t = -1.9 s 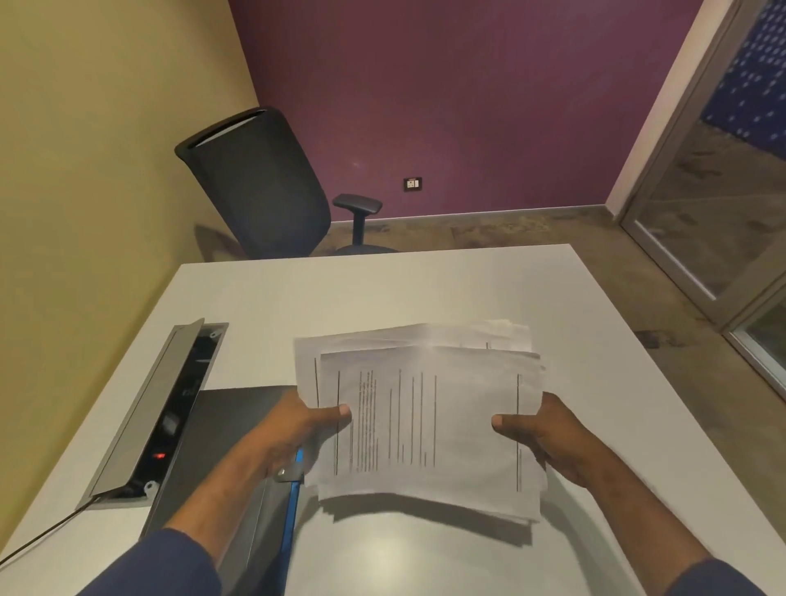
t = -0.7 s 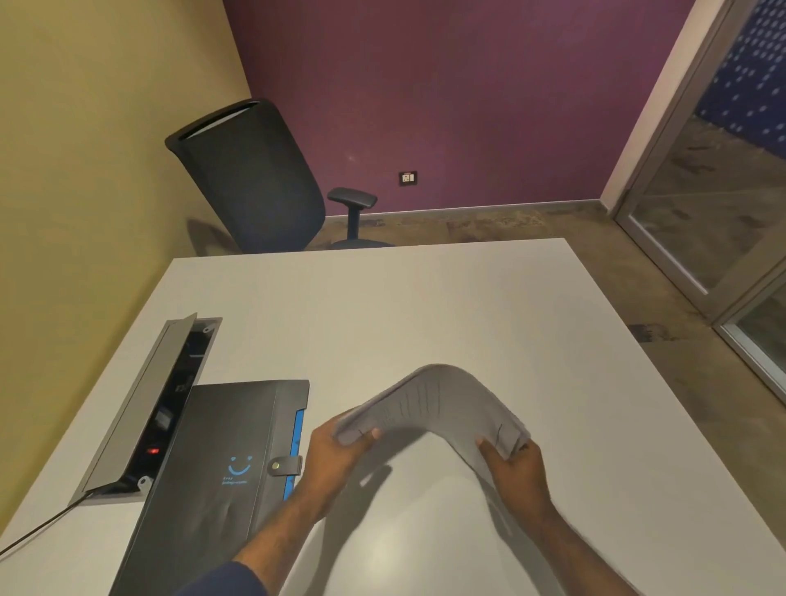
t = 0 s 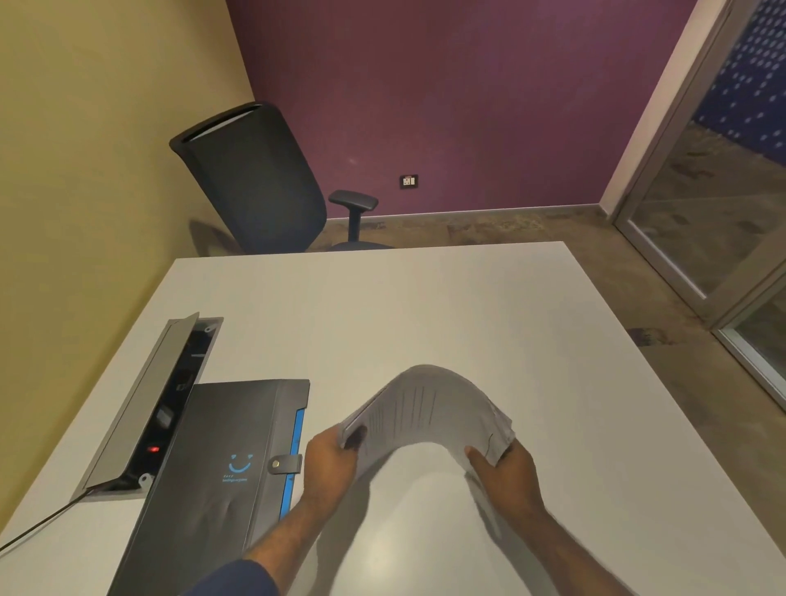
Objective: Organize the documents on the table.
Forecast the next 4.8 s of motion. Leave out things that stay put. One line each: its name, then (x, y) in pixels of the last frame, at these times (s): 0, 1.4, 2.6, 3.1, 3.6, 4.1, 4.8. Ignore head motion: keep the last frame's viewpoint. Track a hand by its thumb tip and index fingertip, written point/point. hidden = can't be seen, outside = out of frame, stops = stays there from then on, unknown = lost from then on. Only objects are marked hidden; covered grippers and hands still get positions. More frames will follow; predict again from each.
stack of white printed papers: (426, 409) (430, 411) (429, 423) (428, 424) (430, 424) (384, 366) (424, 414)
left hand: (360, 431)/(361, 427) (393, 386)/(396, 374) (394, 431)/(396, 431) (393, 432)/(392, 426) (395, 426)/(397, 428) (350, 384)/(351, 377) (315, 386)/(327, 380)
right hand: (470, 451)/(481, 427) (465, 395)/(460, 379) (463, 443)/(460, 444) (495, 354)/(471, 366) (494, 350)/(480, 358) (506, 421)/(475, 414) (482, 441)/(474, 415)

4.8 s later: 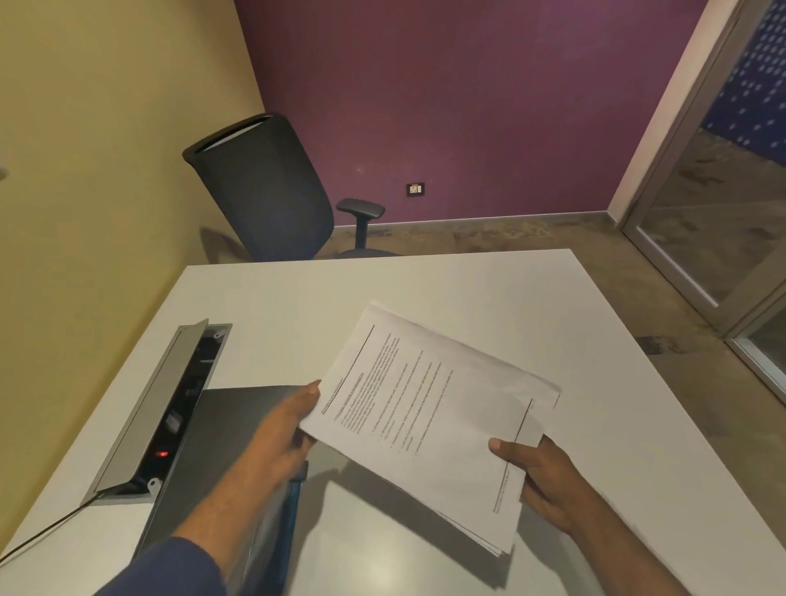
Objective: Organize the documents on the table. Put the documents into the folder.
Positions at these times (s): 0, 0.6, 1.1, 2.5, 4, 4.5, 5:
stack of white printed papers: (430, 421) (426, 444) (432, 427) (417, 459) (413, 443) (395, 440) (426, 428)
dark gray expanding folder with blue pockets: (224, 484) (224, 484) (224, 484) (224, 484) (222, 475) (223, 478) (239, 461)
left hand: (322, 393)/(333, 387) (365, 412)/(368, 404) (381, 455)/(376, 443) (368, 375)/(373, 368) (314, 489)/(329, 472) (295, 483)/(262, 472) (277, 455)/(277, 442)
right hand: (488, 449)/(480, 423) (487, 438)/(480, 423) (483, 479)/(490, 495) (446, 433)/(466, 441) (445, 438)/(443, 427) (427, 437)/(424, 426) (455, 427)/(451, 417)

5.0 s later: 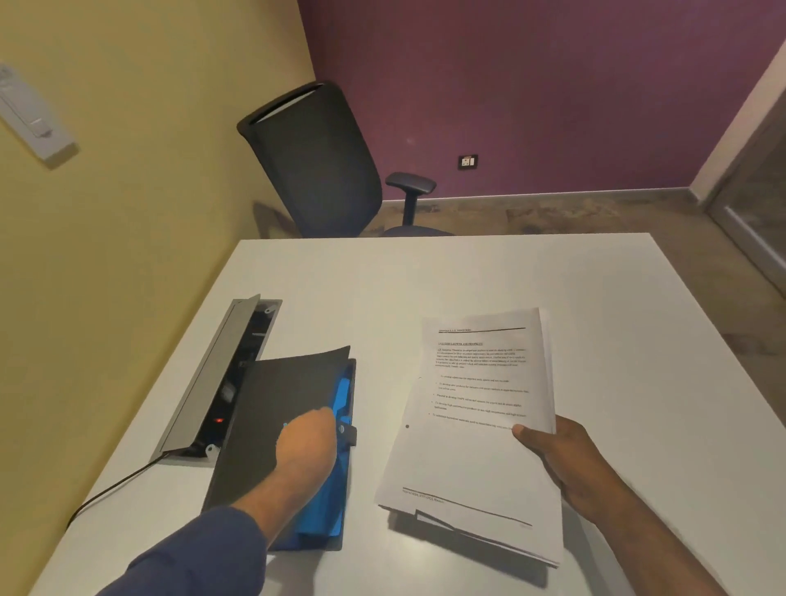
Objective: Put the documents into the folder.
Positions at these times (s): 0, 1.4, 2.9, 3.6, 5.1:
stack of white printed papers: (479, 428) (530, 373) (464, 357) (444, 387) (435, 410)
dark gray expanding folder with blue pockets: (289, 442) (416, 429) (437, 451) (425, 448) (452, 433)
left hand: (325, 438)/(325, 424) (397, 380)/(397, 382) (424, 395)/(430, 394) (414, 391)/(410, 388) (401, 393)/(412, 365)
right hand: (512, 430)/(507, 418) (562, 333)/(560, 325) (484, 328)/(483, 301) (453, 361)/(458, 335) (429, 374)/(439, 359)

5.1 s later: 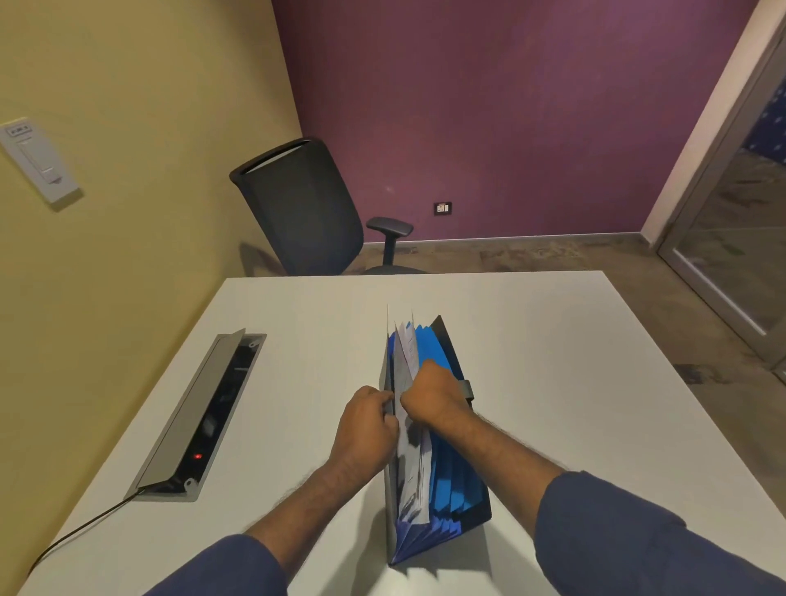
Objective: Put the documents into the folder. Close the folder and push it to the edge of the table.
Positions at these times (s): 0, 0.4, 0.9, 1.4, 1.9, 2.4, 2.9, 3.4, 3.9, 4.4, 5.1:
stack of white printed papers: (411, 426) (400, 442) (405, 437) (399, 436) (411, 439) (434, 442) hidden hidden hidden hidden hidden
dark gray expanding folder with blue pockets: (426, 442) (419, 443) (418, 442) (406, 447) (410, 451) (419, 457) (415, 459) (425, 470) stops
left hand: (380, 411)/(390, 387) (372, 414)/(383, 395) (376, 409)/(380, 384) (372, 411)/(375, 388) (392, 418)/(395, 395) (424, 415)/(417, 399) (462, 453)/(461, 428) (450, 499)/(438, 449) (450, 505)/(434, 449) (450, 506)/(433, 449) (390, 488)/(351, 467)
right hand: (406, 394)/(415, 380) (393, 416)/(393, 413) (404, 416)/(410, 407) (392, 397)/(410, 405) (396, 413)/(411, 417) (470, 439)/(464, 421) (486, 448)/(480, 434) (497, 472)/(488, 456) (473, 465)/(477, 462) (478, 468)/(480, 463) (475, 494)/(496, 492)

